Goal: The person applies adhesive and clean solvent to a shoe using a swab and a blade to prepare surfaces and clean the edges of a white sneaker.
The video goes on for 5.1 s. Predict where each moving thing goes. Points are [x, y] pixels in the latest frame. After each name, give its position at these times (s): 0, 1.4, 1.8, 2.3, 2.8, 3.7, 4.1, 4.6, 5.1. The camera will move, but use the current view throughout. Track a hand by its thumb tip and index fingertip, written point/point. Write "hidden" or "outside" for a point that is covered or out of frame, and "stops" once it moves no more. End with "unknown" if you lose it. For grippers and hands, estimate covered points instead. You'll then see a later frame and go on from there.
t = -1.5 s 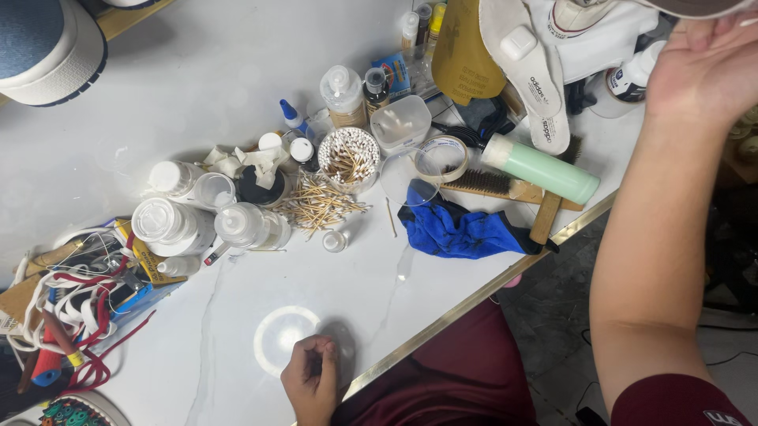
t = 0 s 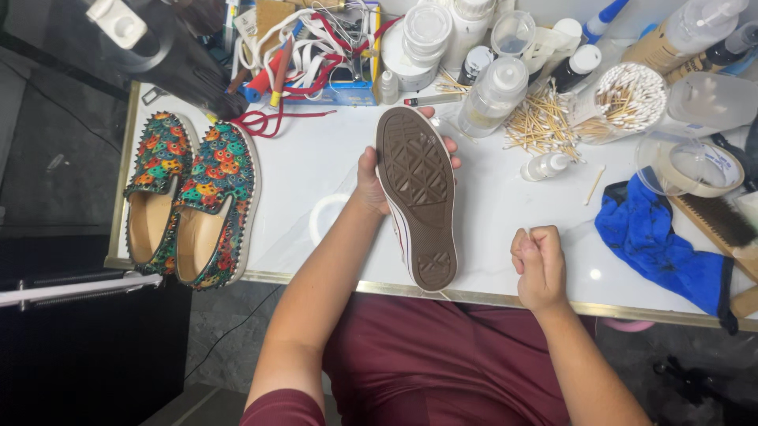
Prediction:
white canvas sneaker with brown sole: [418, 196] [414, 220] stops
wooden cotton swab: hidden [523, 88] [459, 169] [462, 174] [456, 188] [449, 190] [451, 190] [455, 192] [454, 200]
left hand: [365, 148]/[431, 112] [360, 198]/[432, 146] [364, 193]/[437, 153] [365, 194]/[440, 160] [365, 199]/[437, 166] [368, 205]/[438, 177] [367, 204]/[436, 178] [372, 197]/[433, 161] [369, 198]/[434, 164]
right hand: [526, 243]/[523, 250] [506, 96]/[506, 91] [467, 168]/[462, 159] [463, 173]/[460, 161] [460, 186]/[458, 173] [448, 188]/[443, 180] [453, 188]/[450, 178] [459, 192]/[447, 181] [453, 201]/[448, 192]

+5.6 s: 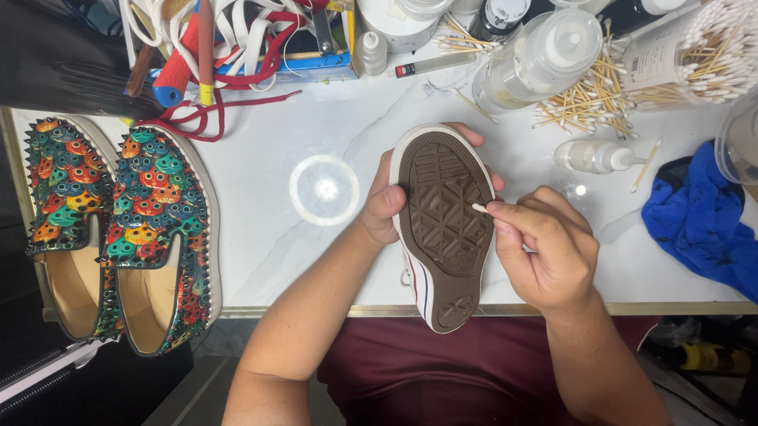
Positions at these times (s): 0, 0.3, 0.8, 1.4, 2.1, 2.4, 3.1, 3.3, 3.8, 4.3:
white canvas sneaker with brown sole: [443, 225] [437, 222] [439, 221] [428, 218] [436, 220] [434, 222] [434, 217] [392, 195] [356, 214] [360, 235]
wooden cotton swab: [500, 217] [492, 215] [486, 210] [487, 211] [484, 206] [484, 209] [487, 209] [493, 194] hidden hidden
clear plastic blade case: [438, 63] [438, 63] [438, 63] [438, 63] [438, 63] [438, 63] [438, 63] [438, 63] [438, 63] [416, 104]
small red and black case cap: [405, 70] [405, 70] [405, 70] [405, 70] [405, 70] [405, 70] [405, 70] [405, 70] [405, 70] [398, 100]
left hand: [393, 194]/[473, 142] [386, 193]/[465, 135] [387, 193]/[464, 138] [372, 192]/[455, 127] [386, 197]/[457, 128] [384, 201]/[456, 129] [382, 196]/[453, 123] [330, 187]/[395, 100] [330, 159]/[347, 101] [356, 152]/[349, 125]
right hand: [499, 210]/[502, 202] [492, 209]/[491, 204] [486, 210]/[489, 198] [486, 205]/[488, 200] [484, 206]/[483, 196] [483, 209]/[484, 199] [486, 207]/[487, 197] [488, 190]/[494, 182] [423, 129]/[417, 97] [411, 114]/[402, 92]

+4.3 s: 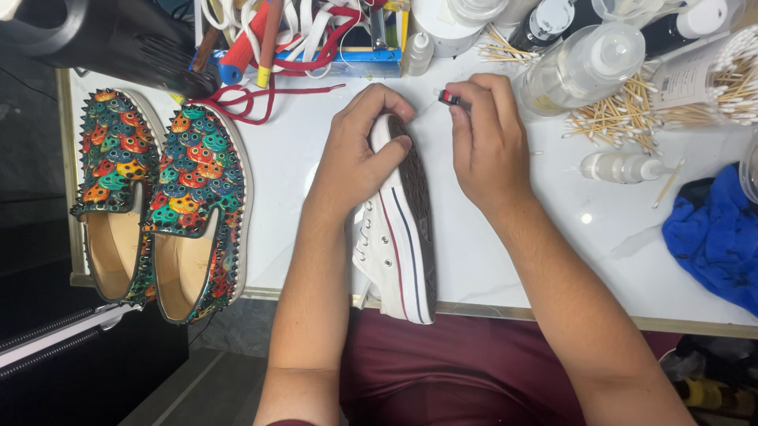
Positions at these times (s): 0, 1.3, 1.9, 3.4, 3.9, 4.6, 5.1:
white canvas sneaker with brown sole: [398, 222] [396, 226] [402, 232] [402, 233] [405, 227] [409, 226] [412, 236]
clear plastic blade case: [464, 103] [455, 139] [447, 137] [472, 143] [459, 149] [462, 149] [442, 138]
small red and black case cap: [449, 97] [409, 113] hidden hidden hidden hidden hidden
left hand: [404, 142]/[401, 114] [416, 111]/[413, 109] [406, 122]/[426, 117] [425, 136]/[423, 132] [423, 130]/[415, 132] [428, 130]/[416, 133] [419, 129]/[433, 129]
right hand: [459, 112]/[455, 90] [433, 133]/[440, 112] [443, 135]/[436, 114] [473, 142]/[458, 117] [450, 154]/[447, 129] [437, 144]/[444, 124] [437, 146]/[438, 128]

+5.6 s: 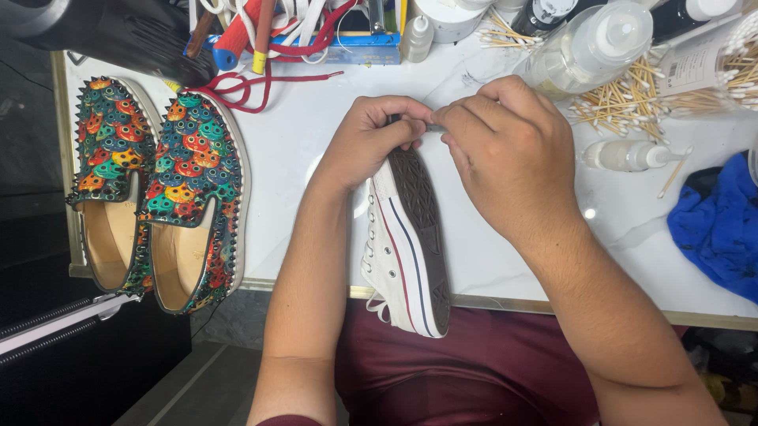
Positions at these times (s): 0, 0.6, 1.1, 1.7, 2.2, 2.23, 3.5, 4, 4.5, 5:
clear plastic blade case: [443, 129] [486, 136] [487, 129] [471, 131] [477, 133] [477, 133] [465, 102] [428, 107] [404, 81] [405, 82]
small red and black case cap: hidden hidden hidden hidden [423, 110] [425, 112] [430, 91] [396, 105] [370, 89] [367, 91]
thin metal utility blade: [434, 127] [441, 110] [442, 111] [470, 84] [470, 84] [470, 84] [470, 84] [462, 85] [463, 89] [472, 78]
left hand: [418, 129]/[435, 122] [416, 93]/[403, 113] [426, 108]/[417, 107] [394, 82]/[415, 49] [431, 127]/[431, 90] [431, 129]/[430, 86] [410, 94]/[407, 55] [396, 98]/[390, 83] [383, 98]/[374, 79] [389, 90]/[371, 77]
right hand: [446, 140]/[443, 119] [459, 130]/[466, 111] [459, 122]/[473, 100] [455, 126]/[454, 102] [460, 128]/[460, 112] [459, 128]/[459, 112] [449, 107]/[453, 90] [476, 109]/[484, 99] [473, 106]/[486, 98] [468, 112]/[485, 108]

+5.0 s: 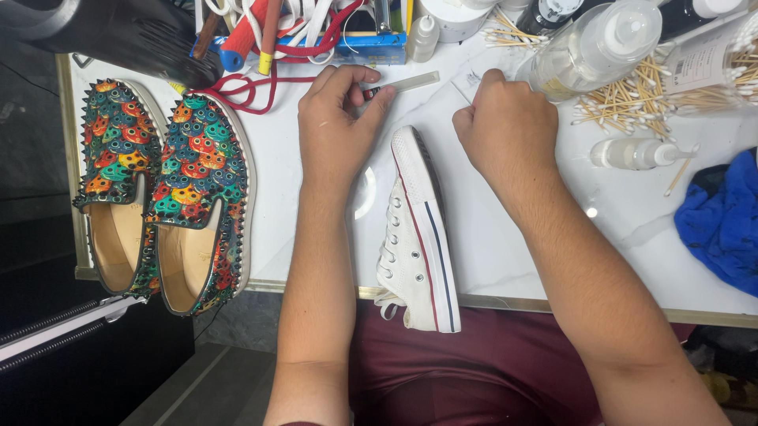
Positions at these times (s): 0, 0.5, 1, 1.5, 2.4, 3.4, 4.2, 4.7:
white canvas sneaker with brown sole: [419, 231] [422, 233] [444, 205] [452, 206] [444, 196] stops
wooden cotton swab: [463, 95] [485, 125] [510, 160] stops
thin metal utility blade: [476, 78] [506, 166] [544, 176] [532, 147] [511, 170] stops
left hand: [392, 91]/[374, 78] [444, 170]/[415, 154] [404, 130]/[471, 124] [430, 136]/[489, 131] [415, 130]/[488, 113] [415, 133]/[481, 115] stops
right hand: [471, 112]/[488, 109] [500, 185]/[512, 179] [531, 189]/[537, 180] [526, 161]/[526, 144] [494, 183]/[496, 167] [490, 183]/[484, 168] stops

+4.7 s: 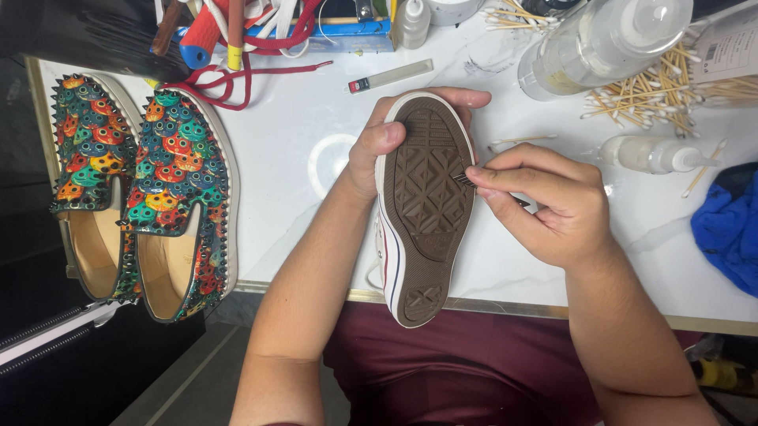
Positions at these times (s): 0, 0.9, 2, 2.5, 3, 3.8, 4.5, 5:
white canvas sneaker with brown sole: [424, 207] [420, 199] [411, 184] [416, 187] [411, 181] [406, 183] [426, 192] [428, 228]
wooden cotton swab: [522, 140] [522, 140] [522, 140] [522, 140] [522, 140] [526, 144] [527, 195] [524, 122]
thin metal utility blade: [490, 189] [495, 189] [555, 15] hidden hidden hidden hidden hidden
left hand: [393, 132]/[478, 101] [381, 125]/[468, 86] [361, 101]/[449, 61] [373, 104]/[458, 67] [358, 88]/[456, 58] [357, 88]/[452, 73] [423, 102]/[469, 70] [479, 167]/[484, 134]
right hand: [483, 183]/[475, 171] [487, 180]/[483, 167] [531, 25]/[536, 11] unknown

